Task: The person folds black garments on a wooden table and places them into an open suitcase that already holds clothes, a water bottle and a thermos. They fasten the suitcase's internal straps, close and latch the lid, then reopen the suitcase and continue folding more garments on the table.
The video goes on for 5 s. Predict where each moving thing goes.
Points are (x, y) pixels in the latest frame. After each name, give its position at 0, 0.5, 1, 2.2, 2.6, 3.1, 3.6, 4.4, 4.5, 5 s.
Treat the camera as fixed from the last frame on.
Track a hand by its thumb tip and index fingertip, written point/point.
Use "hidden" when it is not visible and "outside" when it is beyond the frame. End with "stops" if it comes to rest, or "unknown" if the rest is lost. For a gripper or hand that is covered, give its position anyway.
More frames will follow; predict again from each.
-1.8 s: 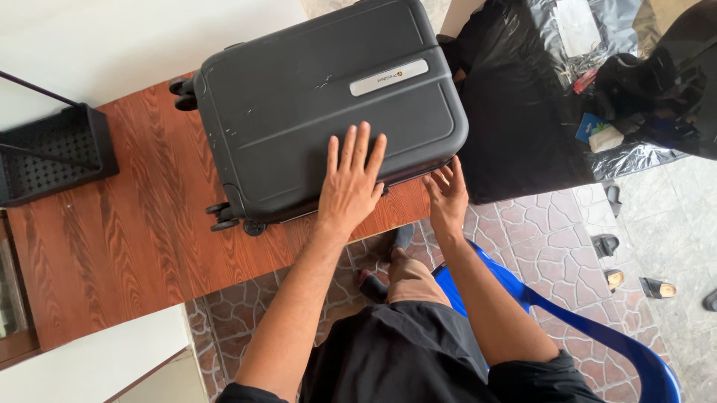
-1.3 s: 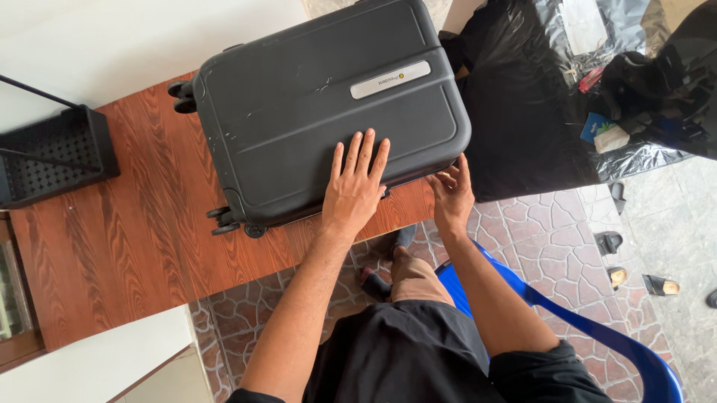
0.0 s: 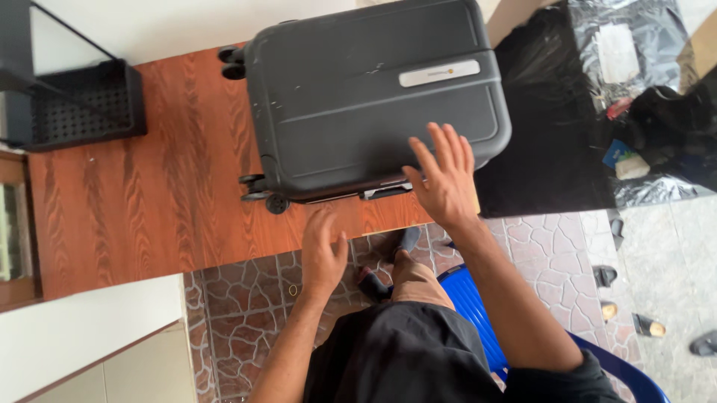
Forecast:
dark gray hard-shell suitcase: (375, 103) (375, 103) (375, 103) (375, 103) (375, 103) (375, 103) (375, 103) (373, 103) (374, 105) (365, 77)
left hand: (343, 231)/(332, 211) (302, 212)/(280, 201) (296, 210)/(284, 206) (293, 208)/(297, 208) (293, 208)/(296, 205) (296, 209)/(303, 214) (298, 210)/(300, 214) (299, 212)/(267, 195) (292, 207)/(265, 198) (265, 172)/(247, 165)
right hand: (408, 169)/(416, 139) (337, 190)/(333, 158) (335, 191)/(332, 158) (333, 188)/(330, 156) (333, 188)/(329, 156) (335, 187)/(331, 155) (336, 193)/(332, 154) (448, 170)/(498, 133) (453, 168)/(508, 136) (435, 148)/(498, 103)

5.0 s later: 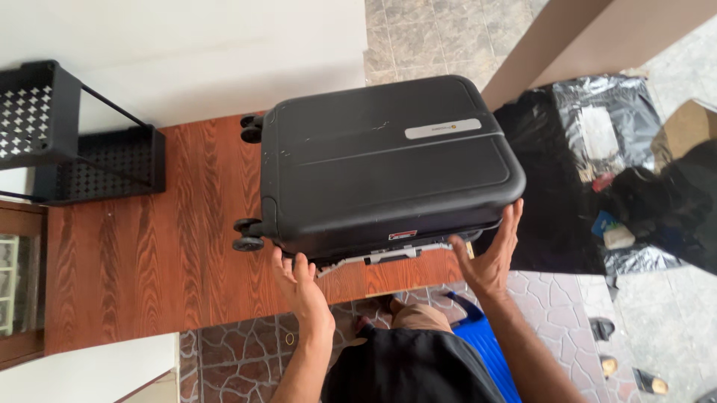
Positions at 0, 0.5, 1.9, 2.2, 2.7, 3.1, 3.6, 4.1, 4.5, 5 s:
dark gray hard-shell suitcase: (388, 166) (369, 137) (350, 116) (348, 123) (353, 135) stops
beige buckle strap: hidden (315, 176) (315, 176) (315, 176) (315, 176) (303, 186) (298, 180) (298, 181) (298, 183) (265, 178)
beige buckle strap: hidden (387, 153) (387, 153) (387, 153) (387, 153) (381, 170) (376, 169) (379, 173) (379, 175) (408, 156)
left hand: (298, 258)/(278, 245) (292, 168)/(252, 138) (233, 63)/outside (270, 128)/(237, 73) (334, 213)/(322, 195) (338, 206)/(333, 187) (338, 205)/(340, 193) (342, 208)/(343, 202) (341, 209)/(335, 203) (294, 207)/(277, 197)
right hand: (453, 238)/(512, 208) (441, 148)/(443, 123) (414, 30)/outside (412, 52)/(410, 3) (366, 210)/(357, 189) (350, 215)/(351, 192) (349, 212)/(353, 194) (351, 215)/(349, 196) (350, 217)/(348, 197) (387, 195)/(385, 185)

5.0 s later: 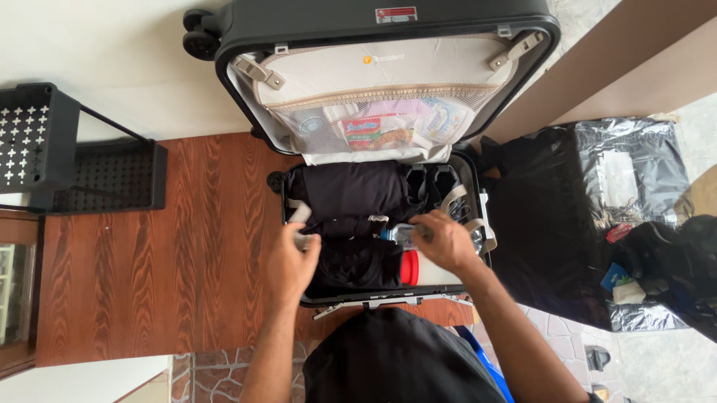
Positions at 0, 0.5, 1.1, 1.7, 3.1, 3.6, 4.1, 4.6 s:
beige buckle strap: (300, 226) (267, 239) (286, 244) (273, 233) stops
beige buckle strap: (453, 213) (508, 213) (490, 217) (479, 202) (481, 211) stops
left hand: (317, 239)/(300, 225) (283, 250)/(258, 241) (287, 257)/(267, 247) (283, 244)/(267, 228) (262, 112)/(266, 111) (259, 114)/(251, 106) (327, 130)/(325, 106) (330, 138)/(326, 130)
right hand: (415, 234)/(414, 222) (509, 221)/(505, 214) (494, 221)/(487, 229) (476, 206)/(483, 195) (272, 120)/(277, 114) (329, 110)/(334, 109) (390, 107)/(397, 108) (447, 105)/(452, 103)

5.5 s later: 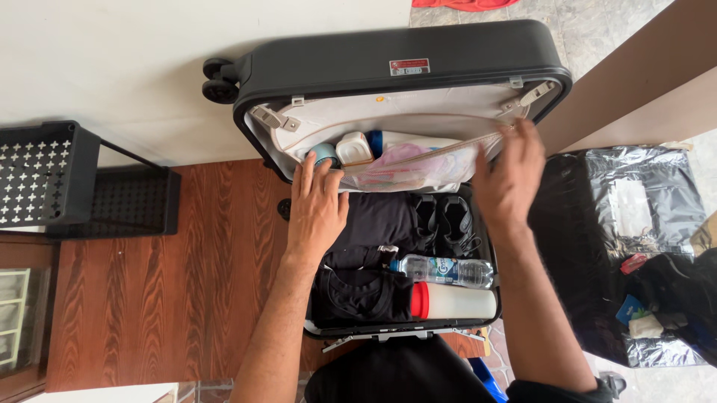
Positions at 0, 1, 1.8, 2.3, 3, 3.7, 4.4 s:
black T-shirt with small logo: (361, 296) (361, 296) (361, 296) (361, 296) (356, 298) (358, 301) (316, 288)
left hand: (344, 191)/(337, 173) (339, 201)/(343, 175) (331, 228)/(320, 194) (343, 292)/(320, 256) (348, 320)/(325, 279) (327, 337)/(326, 291) (247, 291)/(254, 260)
right hand: (479, 149)/(491, 131) (436, 189)/(444, 173) (438, 208)/(443, 180) (389, 290)/(392, 248) (383, 321)/(372, 278) (393, 327)/(384, 300) (364, 280)/(380, 261)

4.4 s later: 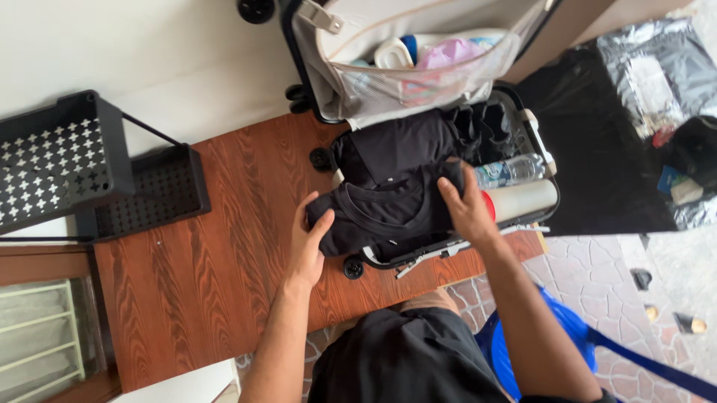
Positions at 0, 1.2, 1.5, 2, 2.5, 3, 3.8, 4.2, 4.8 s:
black T-shirt with small logo: (383, 213) (284, 272) (277, 268) (277, 261) (297, 263) (298, 260) (276, 266) (278, 267) (270, 269)
left hand: (332, 214)/(321, 193) (256, 316)/(245, 306) (265, 317)/(253, 297) (279, 310)/(270, 299) (303, 306)/(295, 280) (287, 287)/(270, 248) (228, 295)/(207, 275) (232, 292)/(208, 269) (192, 290)/(196, 279)
right hand: (441, 180)/(447, 164) (309, 245)/(311, 209) (286, 240)/(289, 215) (274, 264)/(285, 228) (328, 246)/(334, 221) (303, 275)/(299, 247) (271, 282)/(266, 271) (260, 283)/(250, 277) (206, 291)/(226, 287)

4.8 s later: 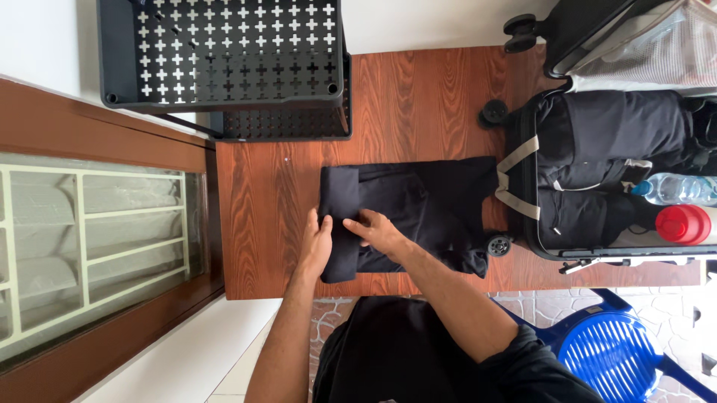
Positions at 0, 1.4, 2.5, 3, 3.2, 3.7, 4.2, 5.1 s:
black T-shirt with small logo: (403, 217) (426, 222) (432, 209) (429, 212) (433, 204) (415, 112) (409, 110) (418, 106)
left hand: (327, 216)/(324, 204) (391, 236)/(371, 213) (445, 270)/(453, 246) (397, 219)/(365, 204) (399, 210)/(385, 196) (388, 118)/(365, 74) (405, 167)/(399, 128) (412, 183)/(401, 150)
right hand: (345, 221)/(354, 221) (452, 219)/(461, 200) (468, 208)/(466, 190) (467, 187)/(471, 191) (469, 182)/(478, 175) (466, 122)/(482, 76) (450, 163)/(445, 138) (551, 160)/(551, 142)

